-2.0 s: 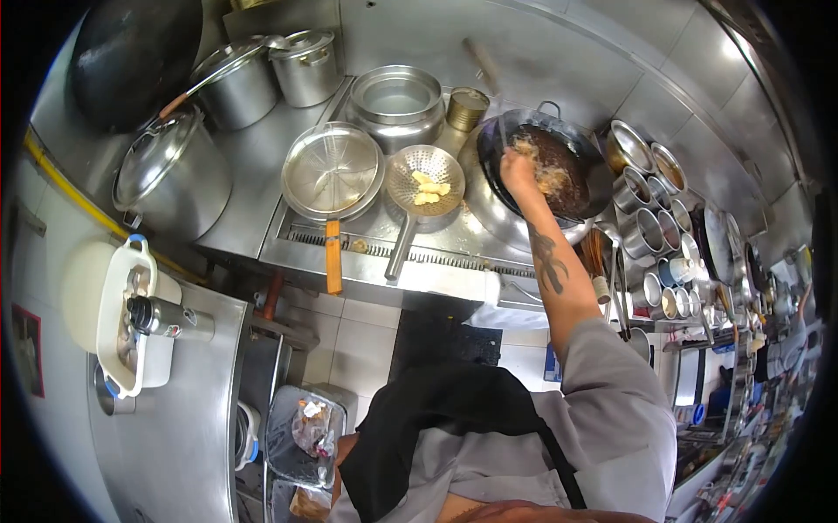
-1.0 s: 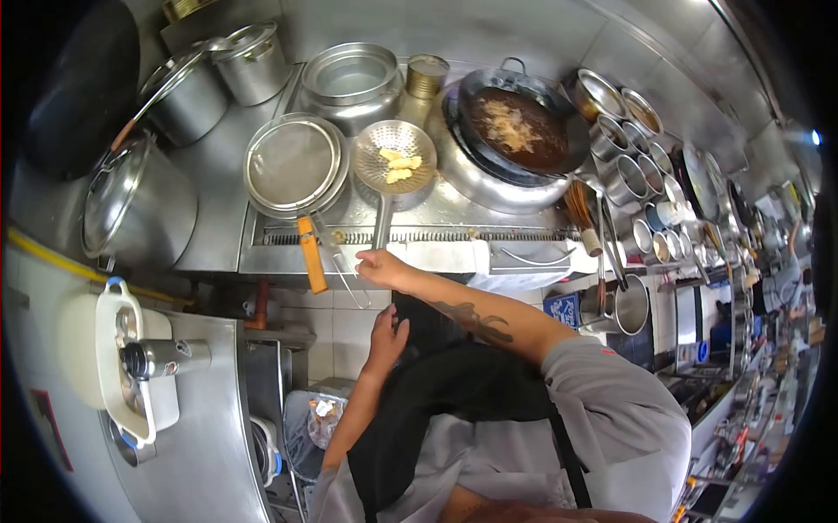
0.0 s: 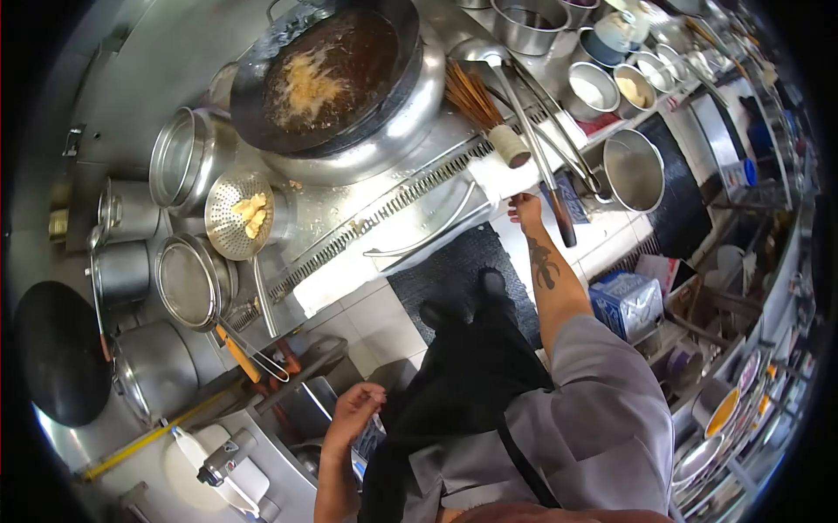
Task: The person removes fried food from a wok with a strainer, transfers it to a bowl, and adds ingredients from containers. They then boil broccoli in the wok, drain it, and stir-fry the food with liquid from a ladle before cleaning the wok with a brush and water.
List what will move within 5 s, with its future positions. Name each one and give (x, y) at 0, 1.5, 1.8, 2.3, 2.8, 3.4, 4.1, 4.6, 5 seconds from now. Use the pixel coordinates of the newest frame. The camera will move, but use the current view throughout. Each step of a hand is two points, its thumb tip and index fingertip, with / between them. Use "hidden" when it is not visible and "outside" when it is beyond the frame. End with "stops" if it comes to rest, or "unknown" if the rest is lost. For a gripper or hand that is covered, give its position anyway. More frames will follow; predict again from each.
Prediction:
perforated steel skimmer: (240, 216) (213, 199) (309, 211) (672, 300) (746, 273) (784, 234) (796, 183) stops
golden fried food pieces: (251, 213) (226, 207) (346, 236) (677, 323) (743, 287) (787, 247) (798, 190) (800, 186) (806, 190)
left hand: (379, 396)/(383, 394) (254, 310)/(261, 303) (322, 406)/(329, 404) (589, 451)/(597, 421) (696, 341)/(698, 326) (768, 267)/(767, 261) (788, 184)/(786, 181) (793, 167)/(790, 166) (799, 172)/(796, 170)
right hand: (517, 192)/(511, 199) (528, 403)/(526, 405) (551, 403)/(549, 404) (601, 393)/(600, 390) (624, 398)/(616, 399) (742, 327)/(737, 330) (801, 257)/(800, 256) (802, 264)/(798, 274) (803, 278)/(799, 277)

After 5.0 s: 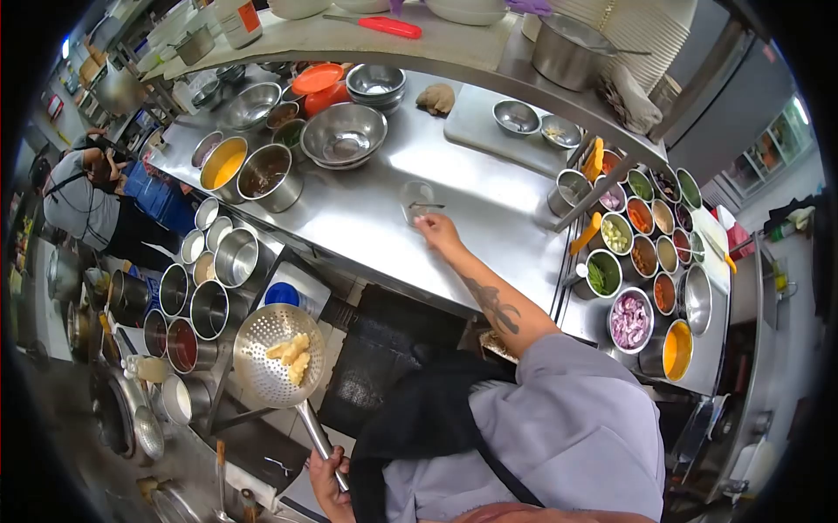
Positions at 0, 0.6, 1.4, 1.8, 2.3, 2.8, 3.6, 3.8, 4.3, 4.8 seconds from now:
perforated steel skimmer: (279, 356) (268, 316) (255, 304) (262, 265) (305, 237) (375, 175) (437, 148) (424, 147) (392, 175) (374, 191)
golden fried food pieces: (292, 356) (290, 320) (279, 311) (274, 276) (315, 247) (375, 197) (471, 214) stops
clear measuring cup: (419, 201) (340, 120) (293, 15) (302, 11) (302, 11) (302, 11) (302, 11) (302, 11) (302, 11) hidden
small steel bowl: (560, 131) (560, 131) (560, 131) (560, 131) (525, 157) (478, 192) (471, 215) stops
left hand: (336, 453)/(326, 441) (318, 424)/(311, 411) (291, 415)/(285, 398) (288, 384)/(290, 377) (320, 354)/(315, 338) (364, 293)/(359, 275) (397, 270)/(388, 241) (396, 267)/(391, 245) (375, 297)/(369, 276) (366, 313)/(362, 295)
right hand: (415, 220)/(418, 229) (358, 117)/(366, 134) (295, 19)/(301, 20) (495, 124)/(494, 121) (550, 157)/(542, 158) (488, 211)/(480, 218) (577, 243)/(577, 237) (621, 236)/(624, 225) (607, 228)/(610, 223) (571, 221)/(570, 217)

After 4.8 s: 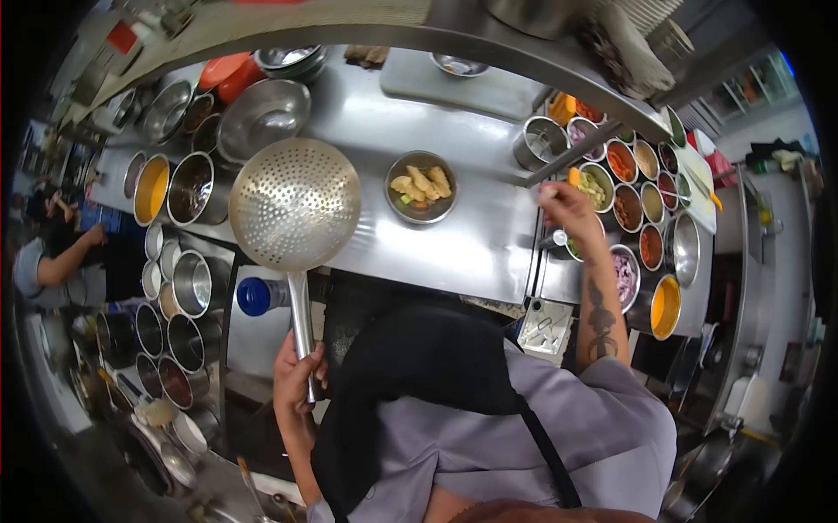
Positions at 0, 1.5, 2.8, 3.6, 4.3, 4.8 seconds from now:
perforated steel skimmer: (295, 205) outside (637, 494) (661, 512) (649, 521) (639, 522)
left hand: (320, 353)/(312, 328) outside (626, 452)/(625, 452) (653, 474)/(650, 475) (646, 500)/(643, 498) (661, 468)/(658, 466)
right hand: (542, 196)/(540, 188) (245, 452)/(242, 448) (408, 437)/(403, 436) (460, 467)/(460, 463) (504, 473)/(503, 470) (517, 435)/(517, 432)

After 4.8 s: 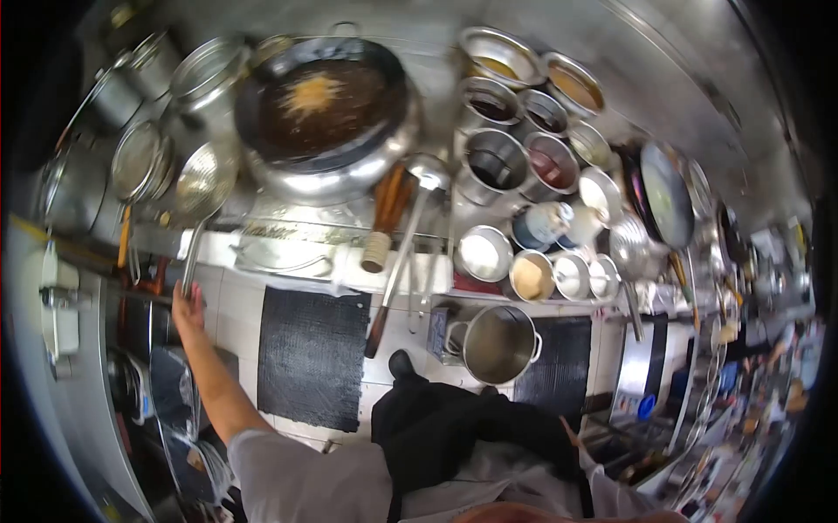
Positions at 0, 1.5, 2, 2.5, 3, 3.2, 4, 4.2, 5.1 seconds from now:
white cloth: hidden (647, 289) (634, 291) (666, 306) (646, 333) (610, 350) (550, 394) (560, 381) (593, 406)
long steel ladle with wooden grip: (689, 241) (689, 241) (689, 241) (689, 240) (714, 207) (698, 200) (694, 200) (715, 192) (710, 193)
left hand: (178, 284)/(183, 280) (668, 309)/(663, 286) (658, 300)/(656, 283) (700, 309)/(692, 298) (678, 334)/(670, 327) (642, 353)/(631, 345) (576, 392)/(567, 392) (591, 381)/(582, 380) (602, 402)/(595, 403)
right hand: (539, 424)/(541, 428) (619, 438)/(617, 436) (683, 361)/(684, 358) (692, 317)/(696, 310) (717, 293)/(716, 292) (714, 274)/(713, 271) (714, 284)/(714, 276) (723, 274)/(725, 266) (729, 235)/(727, 233)

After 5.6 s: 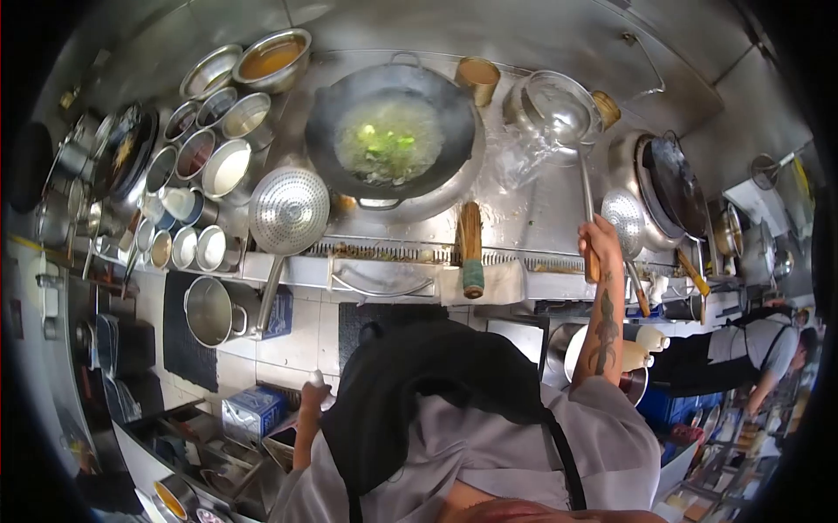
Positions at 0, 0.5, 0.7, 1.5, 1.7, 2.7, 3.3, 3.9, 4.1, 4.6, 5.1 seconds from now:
white cloth: (317, 379) (311, 376) (314, 380) (312, 385) (312, 379) (313, 384) (320, 397) (301, 372) (290, 350) (358, 236) (369, 207)
long steel ladle with wooden grip: (568, 123) (449, 131) (401, 159) (362, 148) (452, 123) (454, 99) (368, 137) (375, 169) (398, 136) (428, 104) (466, 124)
left hand: (328, 386)/(314, 387) (325, 385)/(311, 383) (328, 387)/(313, 388) (326, 392)/(312, 392) (324, 385)/(311, 385) (324, 390)/(313, 390) (333, 400)/(328, 393) (313, 376)/(311, 375) (303, 354)/(305, 352) (336, 213)/(361, 220) (371, 190)/(372, 194)
right hand: (585, 226)/(582, 221) (529, 276)/(525, 261) (488, 285)/(481, 269) (476, 250)/(445, 247) (543, 261)/(516, 246) (495, 233)/(498, 213) (446, 237)/(439, 228) (487, 280)/(476, 250) (481, 256)/(476, 232) (475, 265)/(476, 245) (503, 296)/(507, 276)

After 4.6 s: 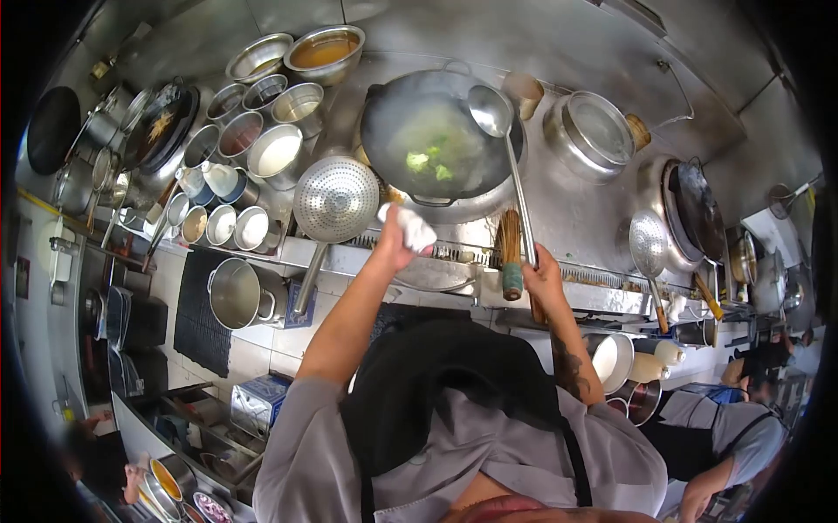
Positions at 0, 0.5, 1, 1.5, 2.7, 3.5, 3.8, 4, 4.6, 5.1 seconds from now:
white cloth: (412, 229) (422, 203) (414, 224) (405, 257) (380, 277) (366, 283) (363, 285) (362, 286) (354, 285) (351, 283)
long steel ladle with wooden grip: (490, 111) (524, 134) (525, 121) (504, 103) (454, 92) (401, 134) (383, 137) (381, 133) (342, 131) (284, 117)
black two-handled wok: (441, 136) (443, 135) (447, 144) (442, 167) (426, 188) (422, 188) (417, 187) (415, 184) (403, 173) (395, 151)
broccoli florets: (429, 161) (441, 149) (436, 164) (401, 206) (298, 220) (271, 227) (267, 229) (264, 232) (248, 235) (251, 226)
left hand: (393, 204)/(417, 214) (427, 187)/(426, 191) (422, 212)/(421, 214) (413, 245)/(414, 247) (387, 266)/(393, 267) (374, 273)/(380, 275) (370, 275)/(379, 279) (368, 275)/(377, 279) (358, 271)/(366, 275) (354, 266)/(364, 267)
right hand: (523, 265)/(525, 246) (546, 297)/(550, 278) (554, 286)/(559, 266) (545, 278)/(549, 257) (538, 266)/(543, 242) (551, 264)/(529, 215) (546, 245)/(506, 199) (550, 223)/(507, 185) (496, 134)/(443, 116) (360, 52)/(334, 63)

